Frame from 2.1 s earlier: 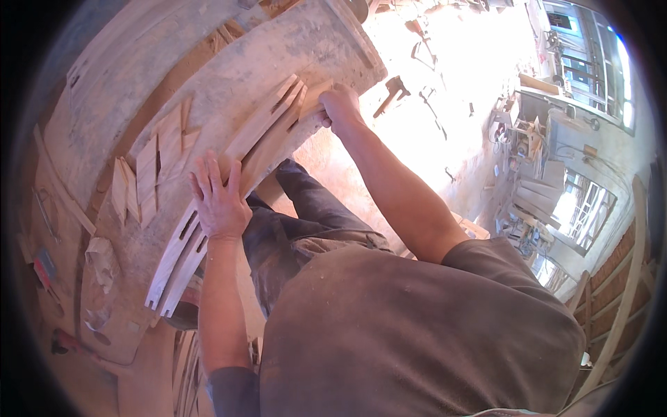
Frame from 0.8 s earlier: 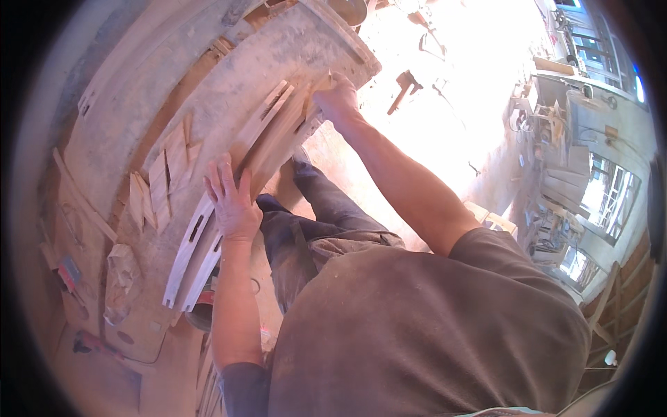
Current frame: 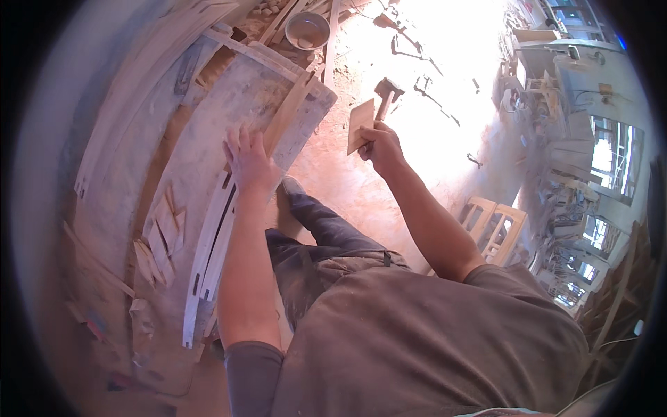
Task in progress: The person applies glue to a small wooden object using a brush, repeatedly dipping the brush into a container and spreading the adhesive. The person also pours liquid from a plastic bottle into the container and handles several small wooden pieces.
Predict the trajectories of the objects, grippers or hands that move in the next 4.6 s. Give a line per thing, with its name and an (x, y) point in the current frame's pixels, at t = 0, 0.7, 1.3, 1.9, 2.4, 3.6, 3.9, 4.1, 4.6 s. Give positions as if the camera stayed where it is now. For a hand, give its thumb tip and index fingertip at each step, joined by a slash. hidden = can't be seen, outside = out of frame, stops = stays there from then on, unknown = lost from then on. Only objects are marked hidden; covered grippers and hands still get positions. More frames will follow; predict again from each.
flat diamond-shaped wooden piece: (361, 125) (167, 294) (113, 331) (112, 311) (109, 323) (116, 371) (115, 376) (139, 342) (169, 311)
small glue brush: hidden hidden hidden (157, 328) (152, 329) (135, 316) (141, 316) (139, 320) hidden
left hand: (265, 161)/(256, 131) (207, 280)/(167, 278) (170, 351)/(168, 348) (128, 299)/(109, 292) (120, 317)/(122, 312) (128, 362)/(132, 358) (134, 371)/(136, 365) (160, 346)/(162, 342) (181, 310)/(176, 305)
right hand: (360, 128)/(359, 128) (208, 267)/(207, 258) (133, 272)/(136, 269) (156, 316)/(152, 306) (158, 326)/(153, 324) (138, 313)/(135, 307) (151, 312)/(144, 305) (163, 303)/(155, 294) (205, 256)/(193, 247)

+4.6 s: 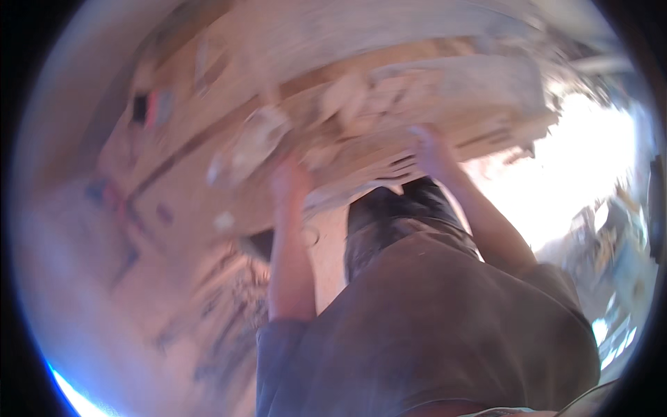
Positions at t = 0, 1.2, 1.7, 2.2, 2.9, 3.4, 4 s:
left hand: (305, 169)/(298, 160) (335, 185)/(333, 162) (435, 253)/(455, 238) (486, 206)/(495, 187) (545, 195)/(544, 183) (546, 181)/(546, 170) (544, 175)/(543, 168)
right hand: (415, 146)/(411, 130) (430, 258)/(433, 243) (461, 298)/(465, 290) (500, 279)/(501, 272) (539, 202)/(537, 201) (523, 169)/(523, 171) (527, 173)/(525, 172)

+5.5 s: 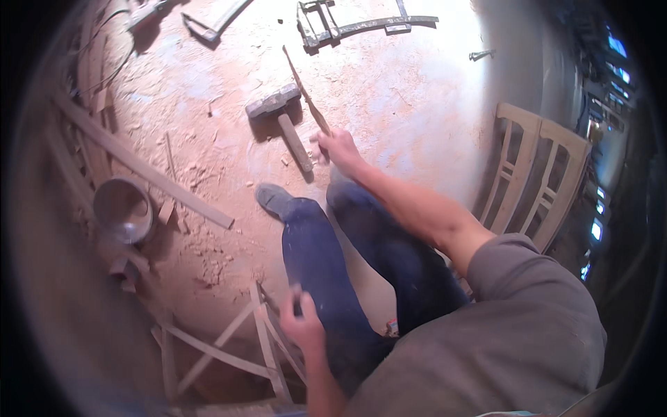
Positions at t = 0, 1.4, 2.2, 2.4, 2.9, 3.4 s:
thin wooden stick: (307, 96) outside outside outside outside (418, 416)
left hand: (302, 293)/(293, 283) outside outside outside outside (416, 406)/(415, 406)
right hand: (321, 135)/(315, 141) outside outside outside outside outside

